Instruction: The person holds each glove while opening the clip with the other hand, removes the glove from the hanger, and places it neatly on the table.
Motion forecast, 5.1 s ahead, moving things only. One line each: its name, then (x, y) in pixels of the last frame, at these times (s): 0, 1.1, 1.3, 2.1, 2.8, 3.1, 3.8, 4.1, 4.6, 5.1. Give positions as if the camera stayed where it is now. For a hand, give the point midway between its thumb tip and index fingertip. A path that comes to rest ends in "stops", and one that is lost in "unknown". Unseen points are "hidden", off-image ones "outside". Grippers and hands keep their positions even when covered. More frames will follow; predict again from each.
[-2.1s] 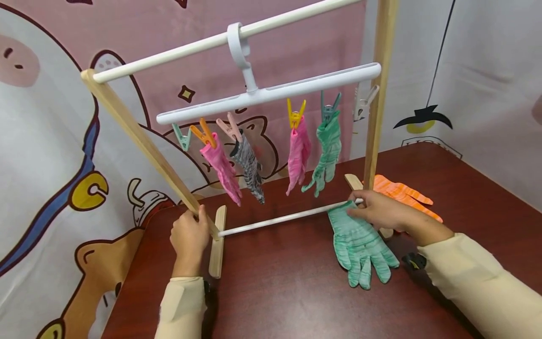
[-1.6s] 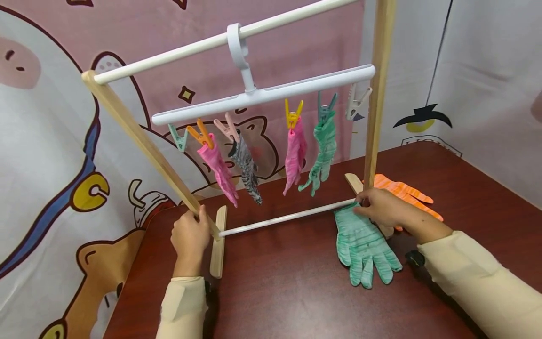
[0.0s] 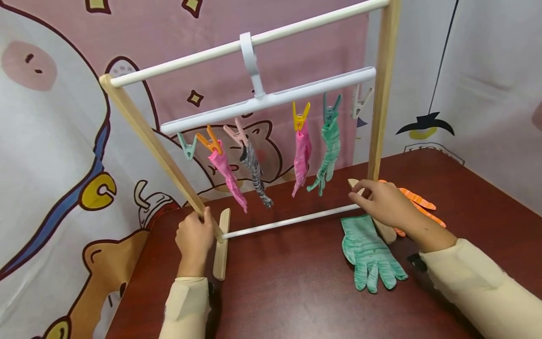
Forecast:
green knit glove: (329, 153) (329, 153) (329, 153) (343, 173) (346, 178) (347, 179) (348, 181) stops
teal clothes clip: (330, 111) (330, 111) (330, 111) (330, 111) (330, 111) (330, 111) (330, 111) (346, 122) (341, 126) (337, 125)
left hand: (212, 215) (212, 216) (212, 215) (212, 215) (211, 224) (242, 206) (319, 137) (336, 129) (341, 128) (341, 130)
right hand: (356, 195) (338, 139) (335, 142) (349, 157) (352, 164) (352, 165) (351, 166) (351, 167) (348, 170) (346, 174)

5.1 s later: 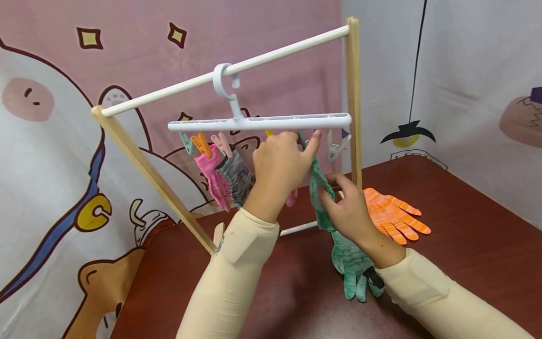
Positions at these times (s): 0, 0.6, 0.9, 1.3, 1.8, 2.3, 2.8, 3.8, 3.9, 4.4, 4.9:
green knit glove: (322, 195) (321, 196) (321, 196) (320, 194) (320, 194) (319, 195) (311, 204) (305, 231) (304, 234) (301, 252) (299, 263)
left hand: (315, 145) (315, 144) (318, 144) (294, 149) (206, 201) (184, 210) (202, 218) stops
right hand: (325, 185) (326, 187) (326, 187) (325, 187) (326, 187) (325, 187) (319, 190) (313, 210) (308, 216) (303, 231) (309, 246)

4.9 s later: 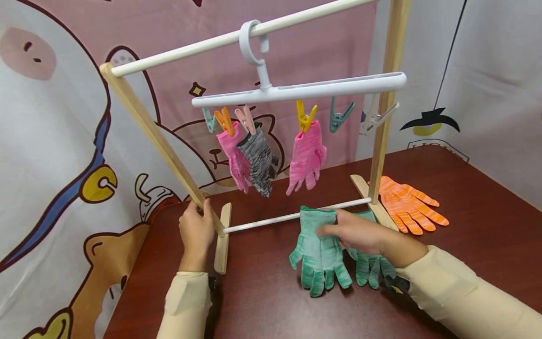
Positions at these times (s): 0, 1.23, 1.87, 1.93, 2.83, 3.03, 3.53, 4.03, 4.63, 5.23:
green knit glove: (320, 250) hidden (326, 260) stops

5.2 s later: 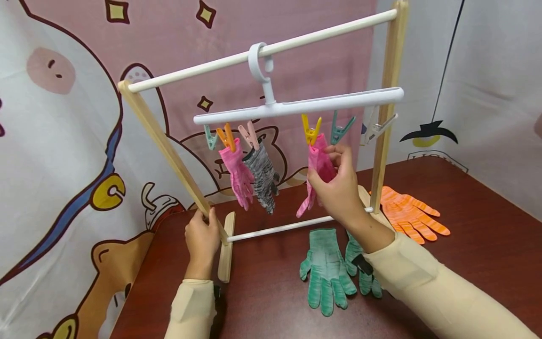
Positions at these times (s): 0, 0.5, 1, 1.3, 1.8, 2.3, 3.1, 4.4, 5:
pink knit glove: (318, 172) (318, 183) (320, 184) (320, 185) (322, 189) (322, 187) (318, 189) (317, 190) (316, 194)
left hand: (218, 210) (218, 210) (218, 211) (218, 209) (191, 199) (238, 174) (310, 130) (320, 128) (321, 127)
right hand: (325, 159) (326, 163) (324, 170) (324, 172) (325, 172) (326, 172) (324, 175) (323, 177) (322, 180)

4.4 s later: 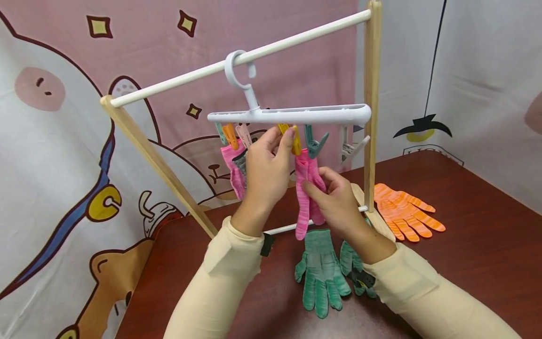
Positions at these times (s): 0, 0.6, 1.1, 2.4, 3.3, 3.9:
pink knit glove: (308, 191) (307, 195) (306, 195) (305, 197) (299, 203) (294, 218)
left hand: (301, 132) (303, 131) (297, 135) (217, 192) (209, 208) (209, 211)
right hand: (310, 179) (309, 183) (309, 183) (306, 187) (301, 194) (291, 204)

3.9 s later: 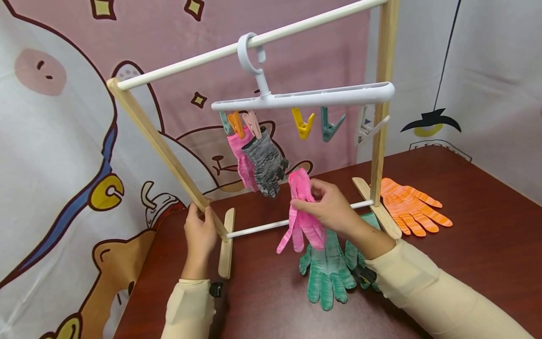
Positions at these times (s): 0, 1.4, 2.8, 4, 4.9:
pink knit glove: (302, 212) (292, 222) (267, 267) (273, 272) (278, 276)
right hand: (300, 198) (296, 200) (282, 252) (284, 244) (290, 247)

